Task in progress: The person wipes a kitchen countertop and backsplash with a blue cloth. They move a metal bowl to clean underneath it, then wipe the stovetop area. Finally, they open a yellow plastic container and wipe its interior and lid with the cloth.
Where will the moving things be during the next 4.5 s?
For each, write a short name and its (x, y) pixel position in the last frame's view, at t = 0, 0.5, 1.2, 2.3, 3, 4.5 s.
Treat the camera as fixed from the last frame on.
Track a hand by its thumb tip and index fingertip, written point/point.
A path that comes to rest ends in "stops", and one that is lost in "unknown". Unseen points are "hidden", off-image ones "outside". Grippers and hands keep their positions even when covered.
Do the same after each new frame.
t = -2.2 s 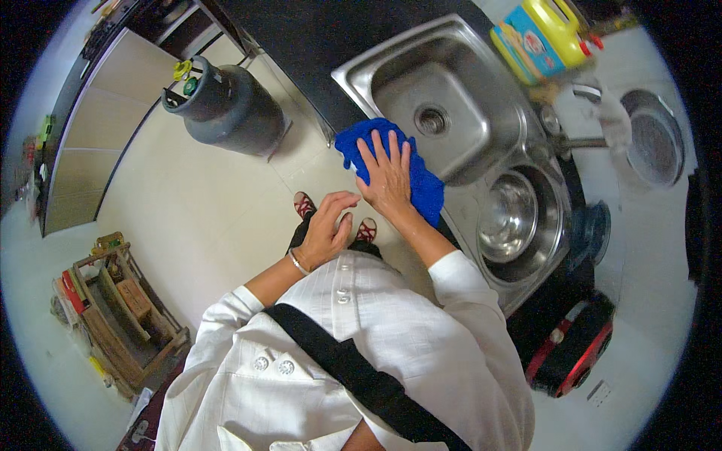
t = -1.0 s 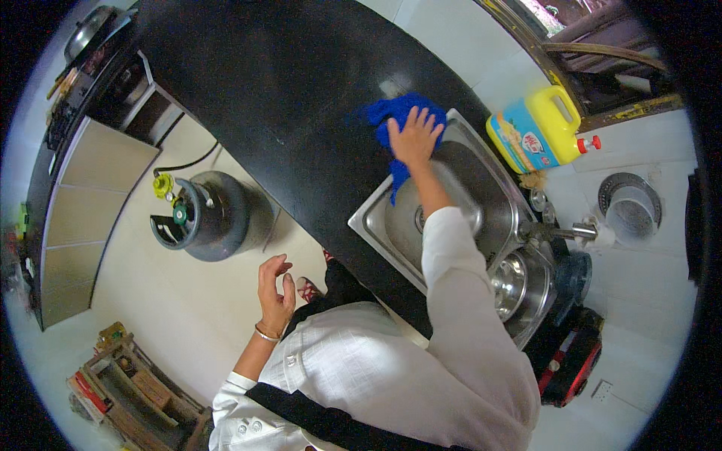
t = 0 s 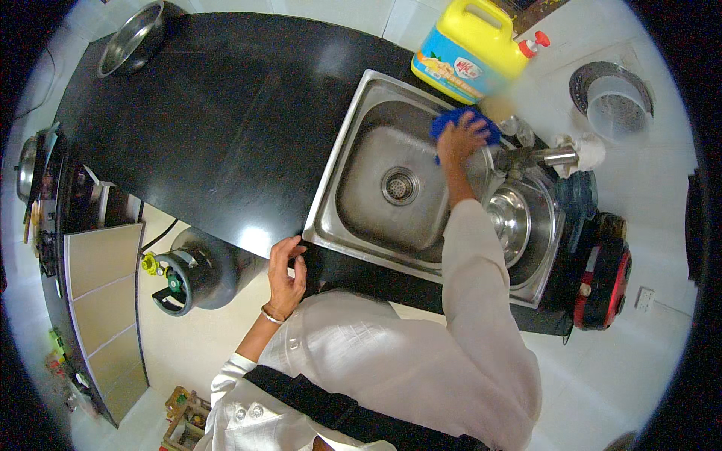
blue cloth: (464, 130) (345, 174) (473, 250) (266, 164) (272, 168) (161, 148)
left hand: (297, 258)/(298, 237) (272, 276)/(271, 261) (335, 278)/(345, 263) (272, 315)/(259, 302) (216, 361)/(203, 354) (162, 379)/(168, 384)
right hand: (447, 123)/(468, 113) (315, 192)/(337, 159) (472, 274)/(483, 264) (299, 139)/(285, 114) (267, 184)/(258, 159) (146, 147)/(156, 126)

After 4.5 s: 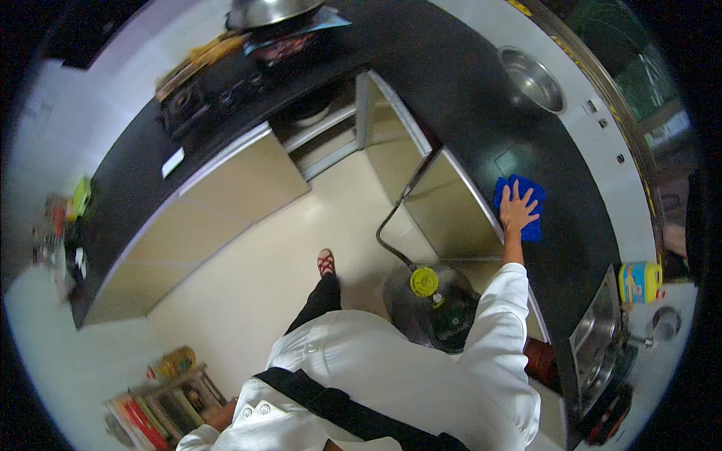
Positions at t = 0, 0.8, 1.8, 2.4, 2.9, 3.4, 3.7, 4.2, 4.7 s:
blue cloth: (519, 206) (499, 172) (495, 119) (447, 86) (544, 188) (525, 150) (560, 169) (554, 165) (574, 93)
large metal bowl: (530, 80) (530, 80) (530, 80) (530, 80) (530, 80) (530, 84) (530, 86) (517, 85) (492, 87)
left hand: (270, 384)/(267, 390) (312, 173)/(320, 167) (394, 102)/(403, 102) (418, 78)/(427, 77) (498, 72)/(495, 81) (507, 78)/(506, 78) (506, 80)/(503, 76) (488, 79)/(487, 74) (451, 83)/(451, 78)
right hand: (505, 188)/(518, 181) (481, 176)/(495, 159) (466, 113)/(473, 104) (430, 88)/(436, 78) (536, 176)/(548, 178) (517, 143)/(525, 139) (542, 154)/(554, 155) (555, 161)/(558, 161) (564, 85)/(578, 84)

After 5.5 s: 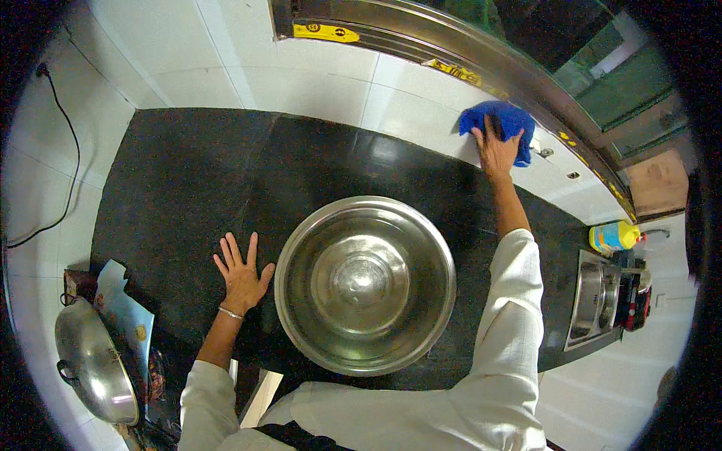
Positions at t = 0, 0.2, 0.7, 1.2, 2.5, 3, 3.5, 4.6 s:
blue cloth: (499, 129) (427, 95) (443, 150) (379, 123) (454, 185) (327, 157) (391, 157) (292, 73)
large metal bowl: (364, 285) (364, 285) (364, 285) (364, 285) (364, 285) (353, 289) (362, 279) (310, 255)
left hand: (270, 266)/(253, 234) (269, 266)/(253, 236) (264, 265)/(250, 235) (273, 265)/(254, 235) (274, 263)/(256, 233) (313, 334)/(314, 312) (356, 327)/(355, 305) (209, 244)/(187, 227)
right hand: (469, 129)/(479, 112) (410, 110)/(413, 93) (442, 161)/(431, 153) (380, 141)/(366, 129) (451, 184)/(454, 180) (327, 177)/(323, 158) (357, 146)/(375, 158) (284, 90)/(281, 63)

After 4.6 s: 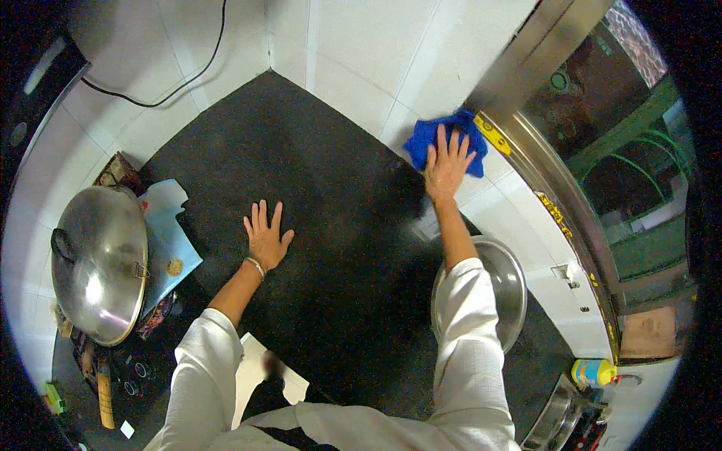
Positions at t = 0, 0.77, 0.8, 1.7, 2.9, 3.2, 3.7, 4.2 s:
blue cloth: (447, 143) (473, 18) (467, 21) (396, 19) (421, 191) (358, 143) (304, 104) (228, 160)
right hand: (433, 151)/(443, 131) (448, 17)/outside (441, 25)/(460, 7) (394, 29)/(389, 10) (389, 166)/(423, 175) (321, 123)/(355, 125) (273, 101)/(297, 92) (221, 175)/(216, 170)

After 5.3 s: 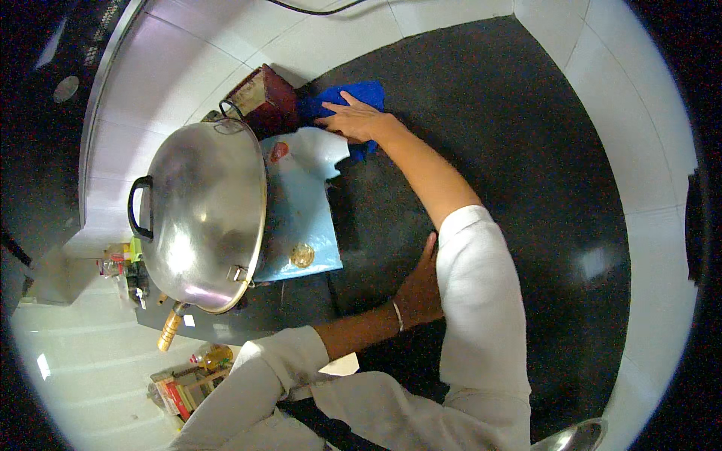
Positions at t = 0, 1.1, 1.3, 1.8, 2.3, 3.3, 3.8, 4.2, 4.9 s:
blue cloth: (344, 113) (382, 188) (371, 270) (464, 160) (585, 237) (356, 273) (265, 311) (283, 314) (257, 321)
left hand: (466, 297)/(473, 258) (409, 370)/(429, 368) (375, 373)/(391, 373) (367, 358)/(382, 359) (323, 354)/(333, 352) (267, 376)/(270, 375) (263, 376)/(269, 372) (259, 377)/(263, 373) (266, 374)/(270, 370)
right hand: (338, 139)/(329, 132) (346, 223)/(344, 195) (356, 314)/(339, 283) (470, 173)/(470, 145) (562, 224)/(588, 206) (336, 256)/(344, 231) (266, 318)/(250, 301) (292, 329)/(273, 318) (264, 330)/(255, 320)

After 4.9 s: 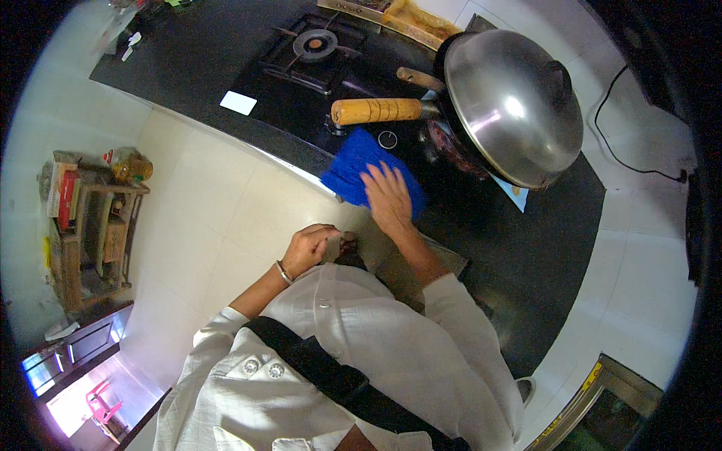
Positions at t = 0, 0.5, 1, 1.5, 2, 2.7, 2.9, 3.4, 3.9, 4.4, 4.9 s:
blue cloth: (370, 175) (397, 136) (375, 109) (375, 104) (419, 79) (415, 99) (392, 117) (380, 186) (296, 133) (260, 108) (260, 114)
lidded wok with wooden handle: (511, 108) (511, 108) (515, 106) (504, 91) (522, 107) (507, 95) (485, 77) stops
left hand: (325, 235)/(337, 233) (323, 240)/(336, 235) (310, 229)/(322, 223) (247, 197)/(256, 193) (241, 188)/(250, 183) (233, 182)/(243, 177) (227, 187)/(235, 175) (220, 163)/(228, 163) (219, 162)/(228, 160) (207, 158)/(216, 154) (210, 154)/(218, 149)
right hand: (370, 189)/(368, 172) (388, 111)/(388, 98) (360, 121)/(362, 100) (367, 103)/(371, 89) (404, 68)/(416, 60) (403, 88)/(415, 80) (388, 110)/(396, 100) (387, 179)/(410, 179) (287, 129)/(311, 114) (241, 112)/(264, 87) (245, 127)/(252, 101)

